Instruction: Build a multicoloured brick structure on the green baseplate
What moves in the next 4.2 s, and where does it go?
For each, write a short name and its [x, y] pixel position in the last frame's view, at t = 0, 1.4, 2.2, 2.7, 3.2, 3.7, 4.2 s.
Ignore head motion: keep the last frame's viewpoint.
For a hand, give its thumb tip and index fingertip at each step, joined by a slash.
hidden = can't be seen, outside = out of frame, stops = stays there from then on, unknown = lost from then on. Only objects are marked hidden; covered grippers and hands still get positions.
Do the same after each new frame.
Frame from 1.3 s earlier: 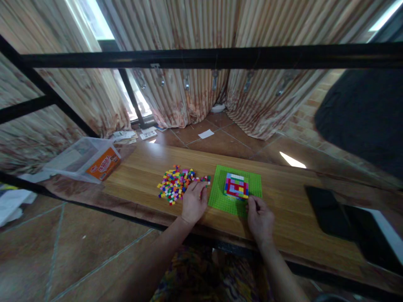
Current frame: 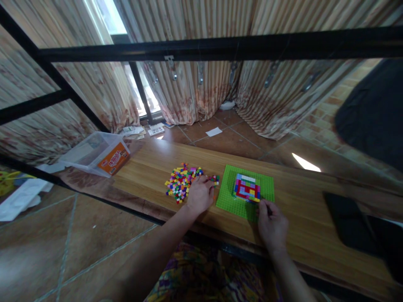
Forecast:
left hand: [212, 188]/[214, 187] [242, 196]/[246, 196] [242, 196]/[246, 198] [245, 200]/[245, 201] [237, 198]/[240, 195] [216, 219]/[220, 218] [178, 206]/[177, 205]

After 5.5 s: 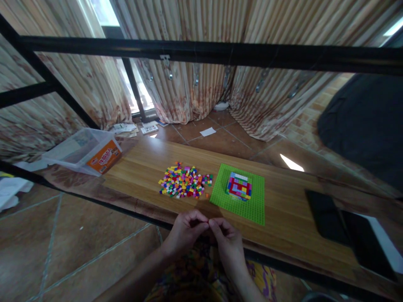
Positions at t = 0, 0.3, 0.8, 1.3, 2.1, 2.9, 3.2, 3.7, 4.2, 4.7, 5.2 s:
small green brick: hidden hidden hidden hidden [202, 190] [233, 189] stops
left hand: [212, 224]/[209, 227] [210, 226]/[207, 227] [181, 202]/[185, 202] [179, 203]/[183, 201] [181, 202]/[185, 201] [228, 205]/[233, 192] [229, 205]/[234, 192] [228, 206]/[234, 191] [227, 206]/[233, 192] [210, 210]/[215, 198] [188, 194]/[193, 190]
right hand: [211, 220]/[209, 227] [213, 221]/[209, 228] [201, 200]/[198, 199] [203, 193]/[200, 191] [205, 193]/[203, 193] [236, 192]/[233, 191] [246, 190]/[250, 185] [236, 188]/[252, 182] [246, 189]/[256, 185] [251, 210]/[252, 203] [251, 211]/[254, 203]

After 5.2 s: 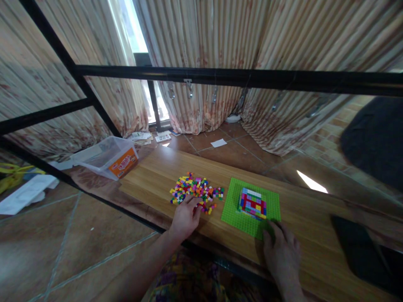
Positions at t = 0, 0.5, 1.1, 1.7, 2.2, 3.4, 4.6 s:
small white brick: hidden hidden hidden [211, 198] [228, 222] [211, 198] hidden
left hand: [199, 206]/[205, 202] [209, 197]/[211, 199] [212, 198]/[210, 195] [212, 200]/[214, 199] [228, 226]/[228, 222] [189, 212]/[194, 205] [171, 203]/[172, 195]
right hand: [267, 232]/[269, 224] [266, 231]/[269, 224] [266, 230]/[267, 222] [270, 231]/[270, 224] [228, 228]/[227, 222] [212, 197]/[210, 197] [198, 191]/[196, 192]

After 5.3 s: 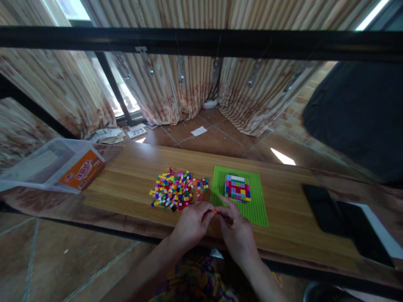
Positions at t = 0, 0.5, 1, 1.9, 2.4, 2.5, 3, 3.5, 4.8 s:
green baseplate with brick structure: [237, 194] [237, 194] [237, 194] [237, 194] [239, 192] [238, 192] [245, 202] [244, 204] [234, 199]
small orange brick: [215, 211] [229, 193] [231, 194] [230, 189] [229, 190] hidden hidden hidden hidden
left hand: [213, 213]/[217, 214] [228, 194]/[232, 196] [228, 194]/[231, 197] [226, 195]/[230, 191] [219, 200]/[221, 185] [223, 205]/[223, 188] [238, 200]/[233, 177] [237, 207]/[232, 181] [229, 208]/[228, 183]
right hand: [219, 215]/[219, 198] [262, 202]/[262, 197] [255, 194]/[252, 191] [247, 192]/[246, 191] [256, 184]/[252, 181] [252, 180]/[247, 174] [272, 209]/[261, 205] [257, 207]/[258, 196] [246, 209]/[249, 191]

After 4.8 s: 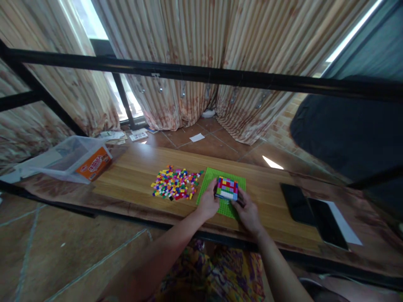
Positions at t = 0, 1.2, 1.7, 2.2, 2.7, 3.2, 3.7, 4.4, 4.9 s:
left hand: [218, 200]/[218, 179] [161, 209]/[167, 199] [164, 206]/[168, 199] [167, 205]/[170, 199] stops
right hand: [232, 200]/[236, 186] [182, 192]/[181, 194] [232, 196]/[230, 194] [228, 192]/[228, 194] [228, 192]/[227, 196] [231, 194]/[231, 190] [204, 219]/[201, 218] [176, 194]/[176, 191] [175, 190]/[174, 192]

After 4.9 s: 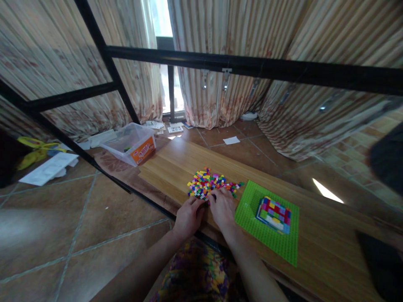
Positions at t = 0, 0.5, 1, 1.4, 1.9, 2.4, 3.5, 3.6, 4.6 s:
small yellow brick: hidden [224, 208] [271, 232] [276, 220] [276, 217] hidden [271, 212] stops
left hand: [202, 209]/[207, 203] [201, 208]/[206, 203] [219, 213]/[223, 210] [263, 220]/[269, 216] [274, 217]/[277, 218] [275, 217]/[277, 219] [230, 223]/[234, 225] [221, 220]/[226, 222] [210, 214]/[215, 214]
right hand: [211, 194]/[209, 196] [225, 212]/[223, 211] [275, 236]/[271, 232] [282, 224]/[277, 223] [281, 222]/[275, 223] [284, 226]/[277, 223] [265, 242]/[260, 237] [256, 238]/[250, 233] [229, 211]/[229, 213]

